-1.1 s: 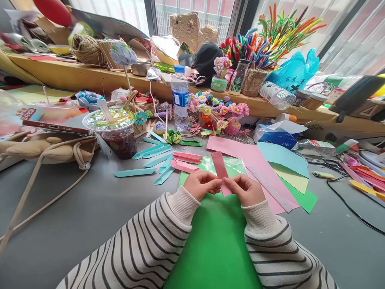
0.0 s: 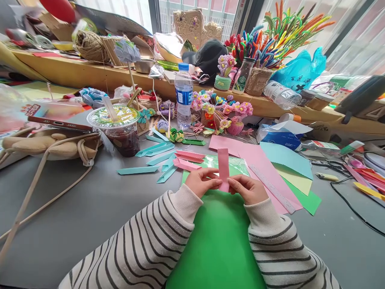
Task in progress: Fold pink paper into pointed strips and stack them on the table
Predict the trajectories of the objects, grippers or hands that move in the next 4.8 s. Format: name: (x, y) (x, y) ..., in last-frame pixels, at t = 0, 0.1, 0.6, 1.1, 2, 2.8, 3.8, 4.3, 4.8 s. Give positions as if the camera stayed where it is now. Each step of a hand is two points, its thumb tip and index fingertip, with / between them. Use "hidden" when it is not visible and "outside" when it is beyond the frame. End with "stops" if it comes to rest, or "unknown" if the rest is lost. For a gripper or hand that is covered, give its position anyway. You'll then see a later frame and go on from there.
pink paper strip: (224, 169) (224, 170) (222, 170) (223, 168) (225, 185) (226, 207) (216, 211) (216, 204) (225, 191)
left hand: (225, 182)/(221, 172) (225, 183)/(220, 171) (225, 182)/(217, 171) (225, 180)/(210, 171) (223, 182)/(225, 185) (230, 182)/(226, 183) (230, 189)/(222, 194) (230, 185)/(219, 190) (228, 187)/(217, 189)
right hand: (228, 180)/(226, 183) (227, 180)/(226, 183) (227, 180)/(226, 183) (225, 181)/(226, 184) (232, 184)/(231, 185) (233, 180)/(232, 183) (226, 179)/(230, 191) (228, 176)/(230, 188) (239, 169)/(239, 181)

